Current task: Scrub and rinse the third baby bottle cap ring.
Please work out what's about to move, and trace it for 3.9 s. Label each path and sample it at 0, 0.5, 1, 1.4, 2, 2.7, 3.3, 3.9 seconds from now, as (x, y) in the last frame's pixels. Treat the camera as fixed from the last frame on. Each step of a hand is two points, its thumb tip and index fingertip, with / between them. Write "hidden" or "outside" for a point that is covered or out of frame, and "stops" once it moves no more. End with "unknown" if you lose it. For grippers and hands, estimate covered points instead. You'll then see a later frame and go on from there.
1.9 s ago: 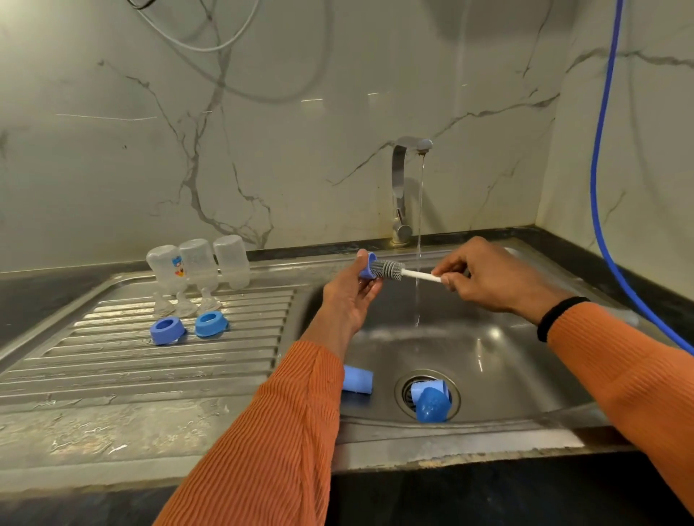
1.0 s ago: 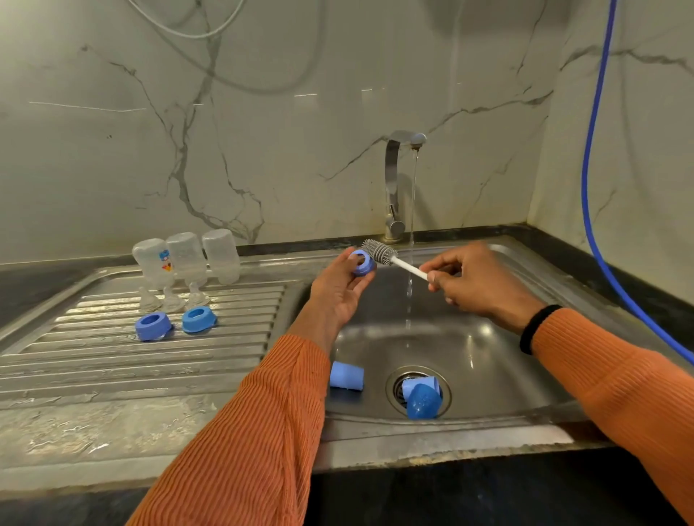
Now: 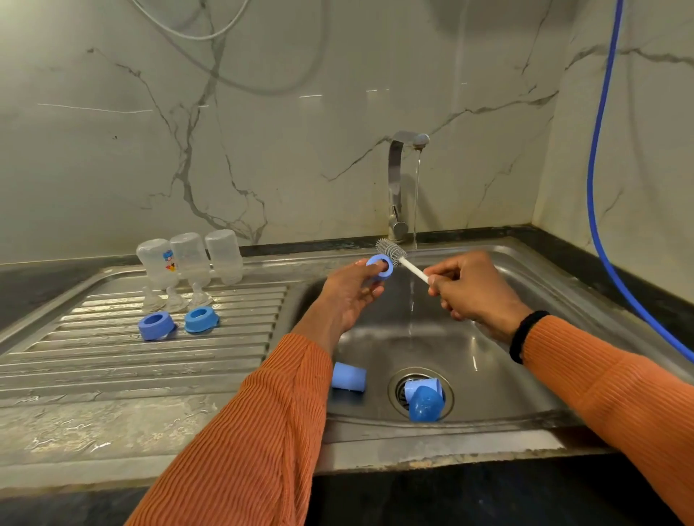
periwinkle bottle cap ring: (380, 266) (369, 268) (362, 267) (365, 275) (343, 276) (379, 258) (345, 257) (374, 267)
white and grey bottle brush: (449, 296) (439, 297) (438, 308) (436, 309) (418, 316) (451, 300) (444, 315) (447, 300)
left hand: (383, 267)/(377, 263) (370, 263)/(372, 268) (374, 269)/(371, 271) (367, 265)/(373, 268) (334, 275)/(351, 270) (376, 258)/(378, 259) (357, 255)/(341, 250) (372, 256)/(366, 250)
right hand: (433, 279)/(423, 273) (421, 277)/(411, 271) (422, 291)/(412, 285) (420, 292)/(410, 287) (398, 294)/(388, 290) (432, 282)/(421, 279) (412, 291)/(402, 285) (425, 277)/(414, 271)

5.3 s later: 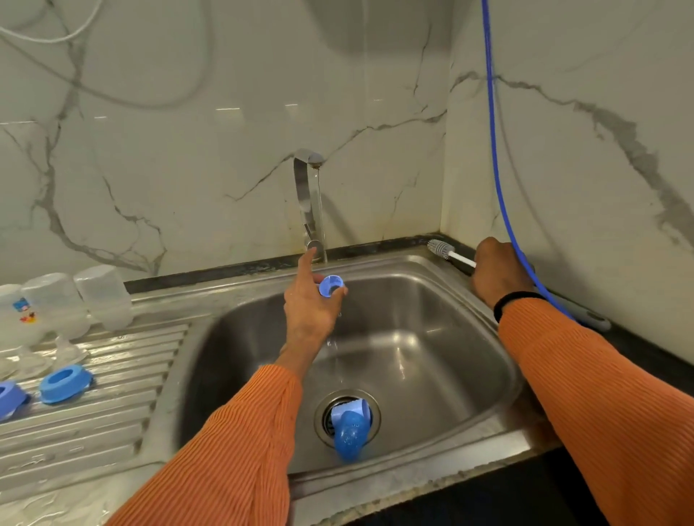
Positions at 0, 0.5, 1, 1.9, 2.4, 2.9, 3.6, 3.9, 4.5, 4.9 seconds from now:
periwinkle bottle cap ring: (332, 286) (331, 283) (333, 290) (326, 280) (328, 281) (330, 276) (335, 271) (343, 277) (328, 287) (190, 317)
left hand: (343, 288)/(312, 248) (344, 284)/(311, 247) (346, 286)/(308, 255) (332, 286)/(313, 239) (320, 265)/(332, 282) (315, 274)/(324, 268) (330, 271)/(330, 262) (337, 267)/(330, 263) (309, 292)/(316, 277) (164, 327)/(173, 312)
right hand: (485, 266)/(485, 261) (470, 268)/(466, 263) (410, 265)/(410, 262) (327, 283)/(321, 281) (326, 274)/(330, 285) (330, 281)/(318, 263) (336, 284)/(339, 246) (328, 293)/(331, 271) (324, 307)/(324, 291) (173, 342)/(195, 315)

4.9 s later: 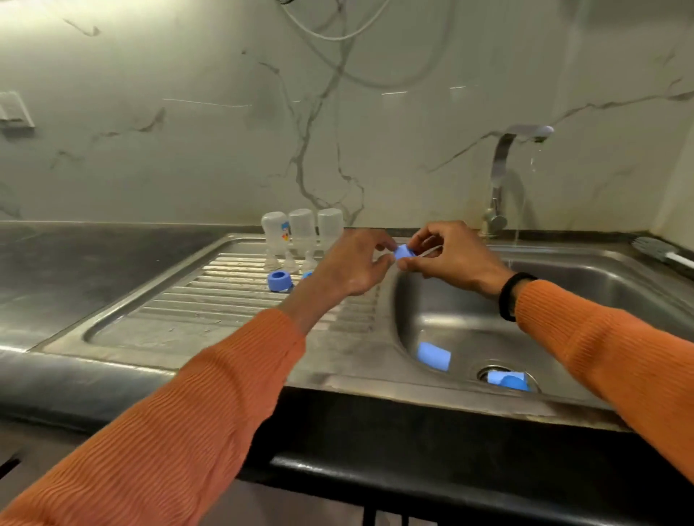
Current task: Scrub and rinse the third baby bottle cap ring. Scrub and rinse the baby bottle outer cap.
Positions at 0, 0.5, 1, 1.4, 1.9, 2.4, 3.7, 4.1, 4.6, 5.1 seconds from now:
periwinkle bottle cap ring: (403, 254) (243, 266) (242, 282) stops
white and grey bottle brush: (683, 261) (683, 261) (683, 261) (683, 261) (683, 261) (683, 261) outside outside (627, 258) (669, 247)
translucent blue domed bottle cap: (514, 384) (514, 384) (514, 384) (514, 384) (513, 390) (510, 284) (504, 255) (508, 271) (471, 263) (495, 263)
left hand: (390, 255)/(394, 247) (227, 260)/(232, 255) (233, 254)/(234, 251) (431, 270)/(432, 269) (496, 359)/(496, 353) (505, 320)/(485, 287) (514, 265)/(497, 236) (513, 256)/(494, 265) (465, 253)/(461, 266) (491, 250)/(482, 265)
right hand: (398, 266)/(411, 252) (243, 272)/(245, 262) (264, 261)/(265, 253) (473, 319)/(471, 313) (519, 388)/(520, 382) (512, 292)/(510, 289) (687, 261)/outside outside (560, 274)/(550, 270) (580, 274)/(570, 272)

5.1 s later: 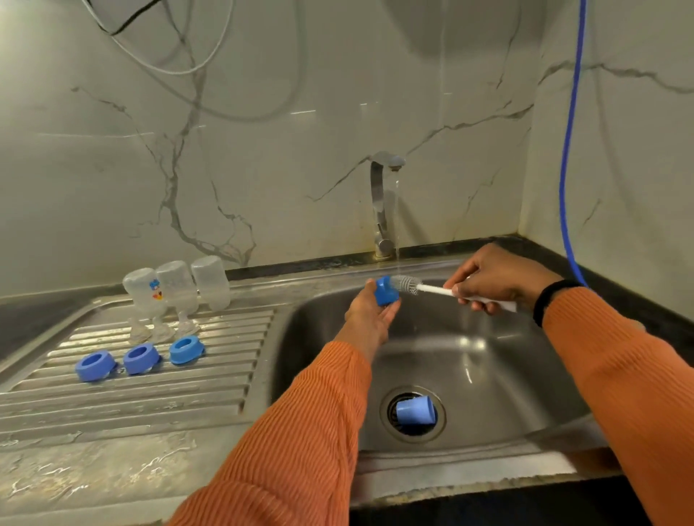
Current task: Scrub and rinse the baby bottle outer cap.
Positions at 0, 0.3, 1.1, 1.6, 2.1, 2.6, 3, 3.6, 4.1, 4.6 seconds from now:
white and grey bottle brush: (483, 298) (502, 297) (475, 308) (447, 305) (436, 302) (447, 304) (437, 307) (423, 327) (446, 316) (453, 318)
translucent blue domed bottle cap: (386, 291) (406, 281) (397, 288) (373, 271) (373, 279) (387, 278) (398, 282) (349, 275) (363, 274) (378, 294)
left hand: (381, 277)/(379, 292) (401, 270)/(403, 279) (394, 276)/(392, 285) (375, 266)/(370, 273) (373, 271)/(369, 284) (392, 272)/(379, 274) (395, 265)/(395, 279) (340, 268)/(357, 278) (356, 263)/(359, 279) (370, 277)/(382, 281)
right hand: (459, 293)/(450, 293) (463, 282)/(454, 289) (438, 297)/(433, 288) (424, 292)/(422, 282) (426, 290)/(422, 279) (431, 289)/(427, 278) (419, 284)/(417, 276) (398, 306)/(390, 301) (421, 300)/(410, 300) (429, 302)/(418, 304)

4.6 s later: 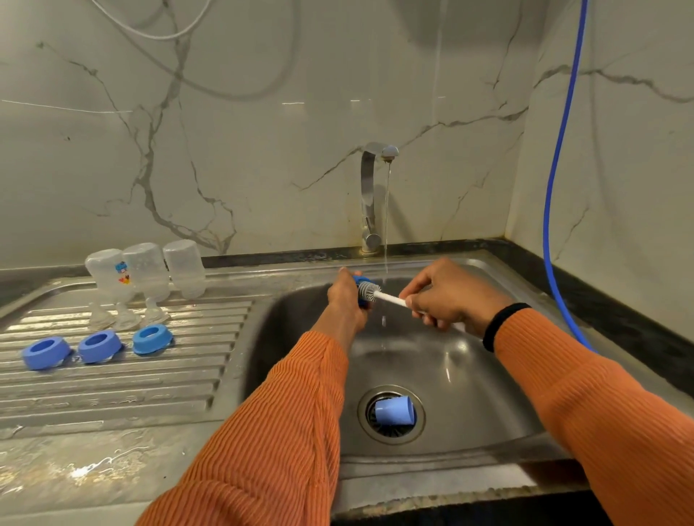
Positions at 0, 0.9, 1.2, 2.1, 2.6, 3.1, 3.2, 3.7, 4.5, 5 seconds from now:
white and grey bottle brush: (441, 318) (550, 295) (548, 298) (521, 305) (497, 278) (578, 290) (573, 291) (554, 297) stops
translucent blue domed bottle cap: (361, 291) (394, 282) (387, 280) (392, 278) (385, 265) (385, 273) (387, 275) (387, 281) (389, 283) (397, 273)
left hand: (354, 272)/(366, 277) (398, 271)/(393, 277) (389, 264)/(385, 281) (391, 263)/(388, 279) (393, 262)/(372, 254) (394, 271)/(373, 261) (393, 269)/(371, 263) (380, 270)/(381, 284) (385, 271)/(387, 285) (393, 262)/(396, 276)
right hand: (413, 301)/(402, 302) (526, 278)/(531, 265) (527, 282)/(533, 270) (510, 284)/(537, 271) (495, 260)/(496, 260) (555, 279)/(555, 273) (545, 276)/(547, 271) (525, 281)/(524, 277) (462, 268)/(466, 262) (379, 286)/(393, 272)

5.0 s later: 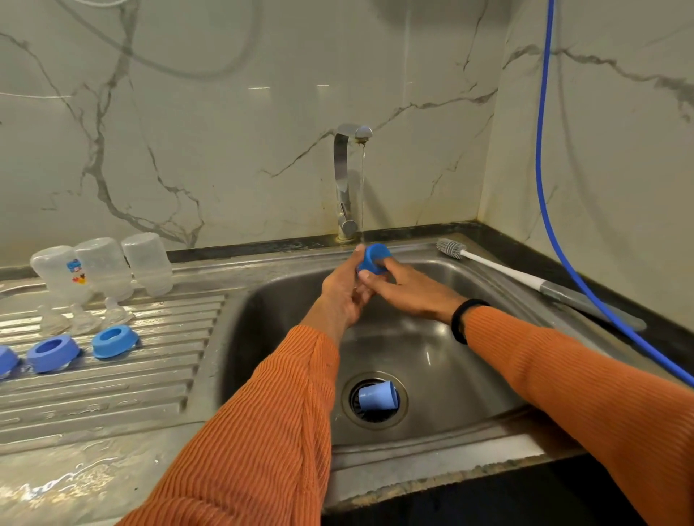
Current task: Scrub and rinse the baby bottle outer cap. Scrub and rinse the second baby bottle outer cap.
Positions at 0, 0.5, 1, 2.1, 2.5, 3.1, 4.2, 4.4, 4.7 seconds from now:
translucent blue domed bottle cap: (375, 259) (368, 269) (370, 246) (363, 257) (328, 259) (115, 332) (71, 376) stops
left hand: (371, 248)/(374, 262) (357, 264)/(372, 278) (341, 270)/(359, 273) (364, 246)/(333, 231) (342, 271)/(316, 229) (98, 318)/(102, 304) (314, 346)/(310, 333) (347, 382)/(343, 367) (354, 375)/(351, 363)
right hand: (358, 273)/(370, 258) (364, 269)/(362, 261) (367, 256)/(367, 230) (361, 258)/(376, 259) (329, 286)/(343, 258) (104, 357)/(128, 316) (355, 383)/(346, 361) (391, 408)/(378, 376) (387, 409)/(384, 380)

